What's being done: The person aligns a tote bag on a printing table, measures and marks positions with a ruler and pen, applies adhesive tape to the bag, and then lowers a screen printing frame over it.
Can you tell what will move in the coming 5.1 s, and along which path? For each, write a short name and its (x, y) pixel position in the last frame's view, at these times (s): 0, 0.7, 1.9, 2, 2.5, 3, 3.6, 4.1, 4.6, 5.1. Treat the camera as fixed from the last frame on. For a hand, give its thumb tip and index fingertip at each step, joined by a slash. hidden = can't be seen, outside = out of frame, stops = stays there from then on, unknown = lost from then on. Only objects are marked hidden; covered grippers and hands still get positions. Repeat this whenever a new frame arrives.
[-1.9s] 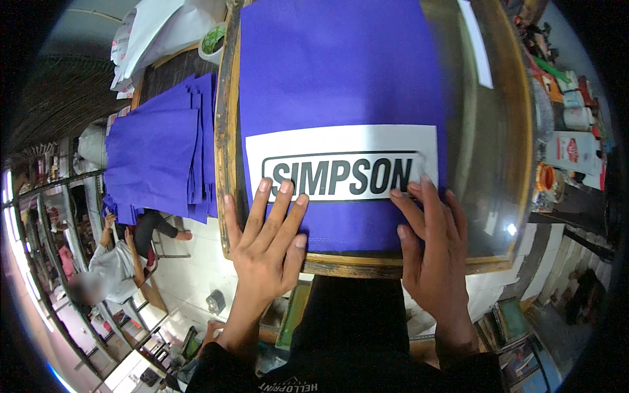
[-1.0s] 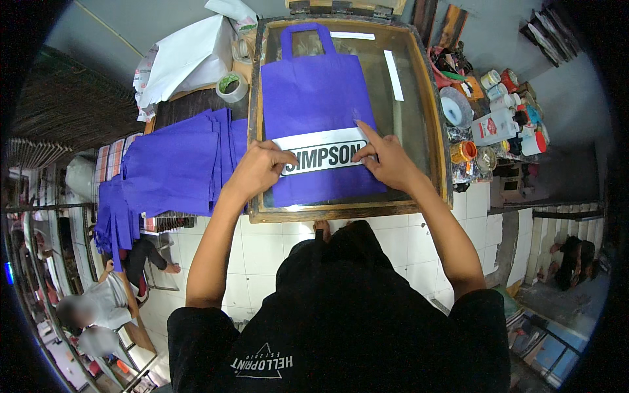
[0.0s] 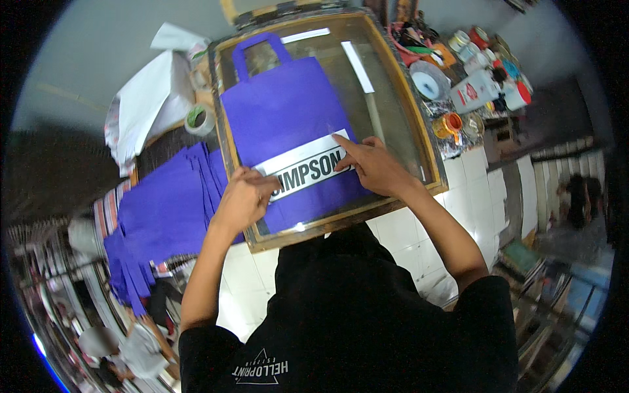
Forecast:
piece of clear tape: (331, 130) (348, 126) (408, 154) (388, 210) (327, 330) (335, 320) (334, 314) (342, 302) (402, 194) (354, 143)
left hand: (264, 196)/(275, 189) (267, 187)/(280, 190) (308, 179)/(323, 176) (307, 179)/(323, 176) (304, 180)/(322, 176) (304, 180)/(321, 176) (304, 179)/(322, 176) (301, 178)/(323, 174) (300, 179)/(320, 175) (308, 189)/(318, 182)
right hand: (358, 164)/(334, 135) (363, 176)/(348, 135) (383, 198)/(408, 169) (400, 248)/(427, 239) (318, 332)/(326, 330) (326, 322)/(334, 322) (324, 315)/(333, 314) (329, 304)/(339, 304) (369, 223)/(398, 203) (348, 184)/(356, 150)

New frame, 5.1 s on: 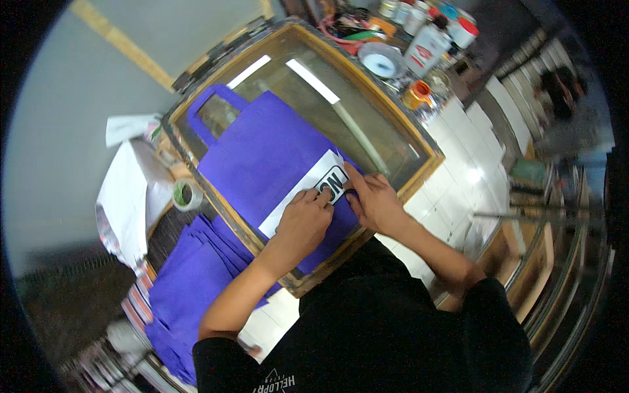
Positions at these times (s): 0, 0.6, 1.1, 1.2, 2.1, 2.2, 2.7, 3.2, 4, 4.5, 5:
piece of clear tape: (341, 158) (353, 156) (341, 158) (338, 153) (315, 153) (315, 152) (317, 155) hidden hidden hidden hidden
left hand: (318, 220)/(324, 209) (334, 216)/(334, 195) (333, 215)/(334, 194) (333, 216)/(334, 193) (333, 216)/(333, 195) (333, 216)/(333, 196) (334, 217)/(332, 195) (337, 218)/(335, 196) (333, 220)/(335, 192) (326, 224)/(332, 194) (324, 223)/(332, 194)
right hand: (352, 198)/(346, 164) (359, 150)/(360, 152) (340, 155)/(344, 156) (335, 149)/(339, 151) (318, 150)/(323, 145) (320, 153)/(324, 145) (326, 160)/(322, 140) (278, 169)/(261, 134) (279, 112)/(264, 104) (445, 105)/(440, 109) (443, 166)/(436, 173)

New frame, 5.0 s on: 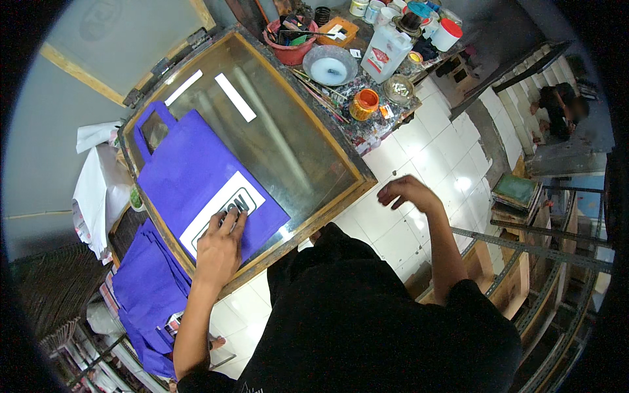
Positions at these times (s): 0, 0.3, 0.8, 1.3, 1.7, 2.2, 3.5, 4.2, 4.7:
piece of clear tape: hidden hidden (351, 205) (234, 276) (213, 264) (218, 260) (221, 257) hidden hidden
left hand: (235, 241)/(243, 213) (233, 242)/(243, 214) (230, 233)/(244, 211) (238, 217)/(249, 207) (242, 212)/(247, 207) stops
right hand: (385, 188)/(379, 194) (359, 204)/(353, 208) (358, 209)/(360, 208) (243, 277)/(244, 272) (217, 264)/(217, 256) (220, 254)/(218, 245) (219, 254)/(226, 238) (182, 277)/(170, 249) (173, 239)/(167, 210)

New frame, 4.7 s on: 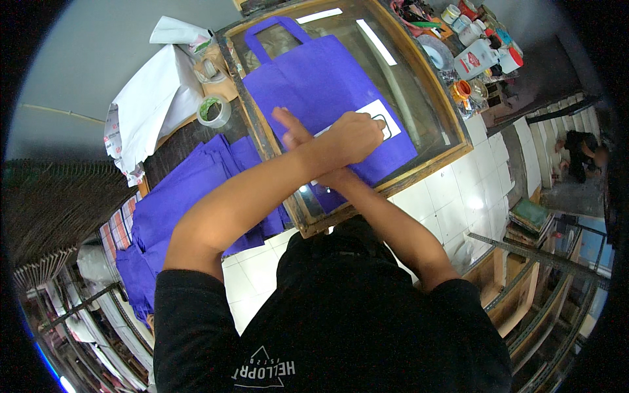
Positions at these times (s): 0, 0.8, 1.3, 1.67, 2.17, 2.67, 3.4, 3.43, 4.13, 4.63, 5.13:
purple tote bag: (319, 101) (319, 101) (319, 101) (319, 101) (325, 110) (327, 151) (328, 137) (328, 136) (328, 122) (338, 103) (338, 106)
white SIMPSON paper label: (381, 119) (381, 119) (381, 119) (381, 119) (342, 139) (362, 153) (351, 123) (351, 123) (355, 117) (371, 102) (373, 101)
piece of clear tape: hidden hidden hidden hidden hidden (330, 111) (308, 99) (308, 99) hidden hidden hidden
white paper strip: (377, 41) (377, 41) (377, 41) (377, 41) (377, 41) (377, 41) (377, 51) (376, 51) (417, 33) outside outside
left hand: (364, 143)/(368, 140) (367, 141)/(369, 137) (365, 142)/(367, 139) (360, 142)/(365, 138) (312, 89)/(323, 67) (301, 167)/(279, 148) unknown
right hand: (279, 149)/(276, 117) (281, 145)/(277, 113) (270, 177)/(264, 136) (269, 167)/(265, 131) (342, 173)/(340, 148) (428, 88)/(427, 82) (361, 33)/(355, 30) (361, 33)/(355, 30) (438, 21)/(434, 18) (301, 8)/(294, 9) (308, 27)/(298, 32)

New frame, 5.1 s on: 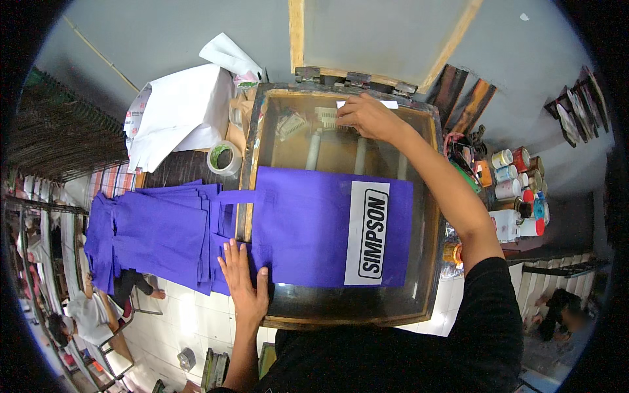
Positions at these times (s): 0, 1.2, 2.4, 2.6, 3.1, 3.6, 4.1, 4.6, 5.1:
purple tote bag: (329, 228) (327, 219) (326, 216) (327, 215) (326, 216) (322, 209) (331, 214) (326, 216) (324, 216)
white SIMPSON paper label: (368, 234) (357, 218) (358, 218) (361, 219) (358, 217) (364, 202) (358, 215) stops
wooden screen printing frame: (375, 31) (375, 31) (375, 31) outside (395, 33) (345, 174) (337, 177) (332, 180) (334, 183)
left hand: (263, 268)/(242, 244) (310, 230)/(295, 200) (303, 246)/(284, 219) (307, 245)/(288, 219) (278, 243)/(265, 219) (230, 217)/(224, 195) (249, 203)/(245, 179) (254, 192)/(253, 170) (255, 197)/(255, 172)
right hand: (352, 124)/(339, 125) (427, 206)/(429, 198) unknown

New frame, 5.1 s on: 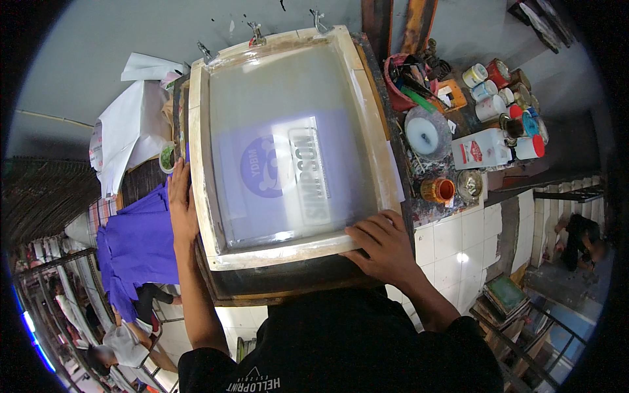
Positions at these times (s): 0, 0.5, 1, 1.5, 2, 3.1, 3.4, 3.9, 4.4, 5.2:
left hand: (194, 185)/(189, 162) (196, 186)/(187, 161) (193, 186)/(189, 161) (194, 183)/(190, 159) (191, 184)/(186, 160) (200, 185)/(196, 159) (201, 188)/(200, 161) (205, 186)/(199, 160) (207, 186)/(199, 158) (203, 190)/(194, 162)
right hand: (347, 253)/(351, 230) (347, 255)/(352, 232) (346, 253)/(352, 232) (345, 251)/(351, 230) (347, 252)/(353, 230) (352, 244)/(357, 222) (379, 209)/(396, 194) (377, 207)/(392, 197) (379, 207)/(392, 196) (378, 210)/(393, 185)

